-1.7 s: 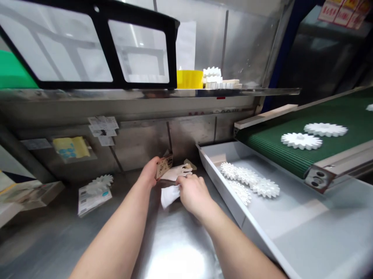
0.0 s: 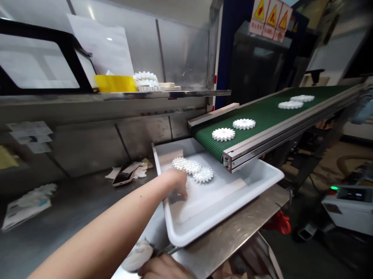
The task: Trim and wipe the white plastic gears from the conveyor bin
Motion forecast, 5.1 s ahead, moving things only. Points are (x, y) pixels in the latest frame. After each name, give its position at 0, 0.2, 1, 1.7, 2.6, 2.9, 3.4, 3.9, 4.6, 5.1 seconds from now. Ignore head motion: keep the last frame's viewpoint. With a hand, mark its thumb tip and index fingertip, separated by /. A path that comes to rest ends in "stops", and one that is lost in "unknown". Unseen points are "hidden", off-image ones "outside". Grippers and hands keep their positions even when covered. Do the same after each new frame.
white plastic gear: (185, 188) (179, 205) outside outside outside outside outside outside stops
metal trimming knife: (165, 250) (168, 253) (179, 263) outside outside outside outside outside outside outside
left hand: (194, 174)/(191, 173) (193, 168)/(190, 168) outside outside unknown

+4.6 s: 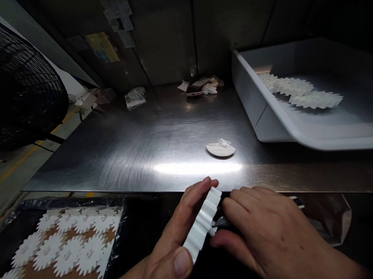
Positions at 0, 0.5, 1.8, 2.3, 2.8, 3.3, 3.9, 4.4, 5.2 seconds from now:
white plastic gear: (202, 225) (202, 224) (205, 219) (206, 218) (209, 222) (210, 225) (213, 223) (204, 217) (197, 218)
metal trimming knife: (226, 222) (226, 218) (229, 219) (230, 223) (224, 202) (227, 206) (228, 212) (241, 216) (262, 217)
left hand: (187, 253)/(208, 182) (192, 262)/(209, 184) (196, 253)/(211, 178) (195, 250)/(214, 180) (223, 269)/(195, 175) (221, 266)/(185, 192) (226, 272)/(187, 191) (200, 247)/(198, 172) (172, 210)/(200, 173)
right hand: (216, 231)/(227, 225) (216, 229)/(229, 222) (216, 230)/(230, 223) (220, 232)/(233, 228) (220, 213)/(221, 203) (216, 211)/(233, 213) (216, 214)/(236, 218) (233, 214)/(216, 212) (238, 204)/(245, 225)

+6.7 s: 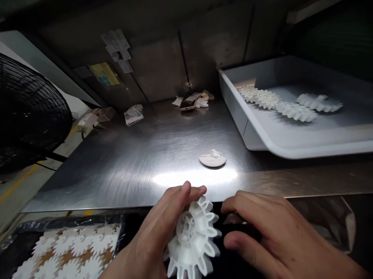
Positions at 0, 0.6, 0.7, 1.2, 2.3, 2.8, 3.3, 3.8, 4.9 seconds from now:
white plastic gear: (192, 236) (198, 243) (197, 243) (199, 238) (173, 138) stops
white plastic gear: (296, 112) (296, 112) (296, 112) (296, 112) (296, 112) (315, 86) (236, 163) (203, 204) (193, 218)
metal trimming knife: (232, 219) (231, 228) (231, 230) (242, 229) hidden hidden (309, 192) (248, 194) (235, 212)
left hand: outside/(185, 184) outside/(208, 196) outside/(211, 198) (205, 278)/(211, 192) (231, 82)/(227, 81) (323, 82)/(309, 87) (233, 142)/(239, 139) (175, 190)/(196, 202) (157, 265)/(202, 192)
right hand: (224, 234)/(233, 230) (221, 241)/(230, 237) (221, 242)/(232, 239) (229, 241)/(242, 243) unknown

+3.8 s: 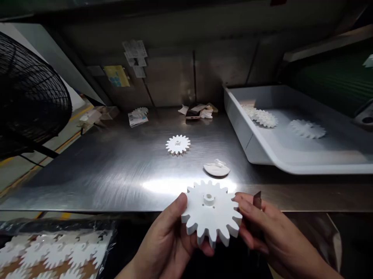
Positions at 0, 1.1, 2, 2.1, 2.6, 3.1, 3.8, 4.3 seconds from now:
white plastic gear: (211, 211) (202, 225) (204, 229) (205, 229) (208, 229) (203, 224) (207, 227) (216, 226)
metal trimming knife: (257, 203) (242, 221) (225, 222) (225, 223) (225, 224) (232, 228) (261, 209) (241, 227)
left hand: (189, 194)/(210, 207) (190, 260)/(217, 197) (219, 274)/(214, 209) (221, 274)/(215, 208) outside/(212, 206) (208, 262)/(214, 208) outside/(213, 213) (223, 258)/(225, 209)
right hand: (234, 200)/(241, 227) (220, 224)/(220, 243) (217, 233)/(228, 225) (217, 232)/(229, 225) (220, 227)/(233, 231) (226, 235)/(237, 235) (251, 217)/(244, 196) (233, 236)/(243, 240)

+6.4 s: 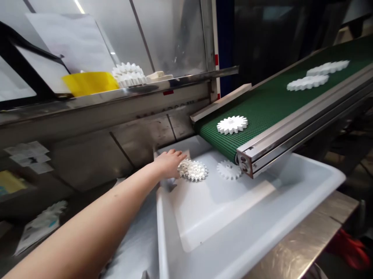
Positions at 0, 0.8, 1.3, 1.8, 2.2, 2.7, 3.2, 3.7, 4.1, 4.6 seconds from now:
white plastic gear: (184, 167) outside hidden hidden hidden hidden hidden hidden hidden hidden
left hand: (185, 168)/(188, 158) outside/(117, 216) unknown

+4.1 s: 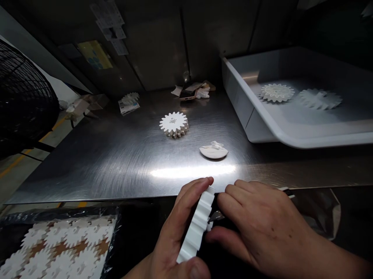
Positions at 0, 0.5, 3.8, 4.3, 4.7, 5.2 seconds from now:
white plastic gear: (196, 226) (193, 215) hidden hidden hidden (168, 145)
white plastic gear: (276, 93) (276, 93) (275, 87) (260, 86) (196, 109) (190, 207)
metal trimming knife: (218, 216) (221, 222) hidden hidden hidden (264, 221)
left hand: outside/(209, 186) (183, 249)/(195, 178) (291, 84)/(294, 72) (284, 79)/(274, 81) (177, 63)/(197, 61) (161, 203)/(174, 172)

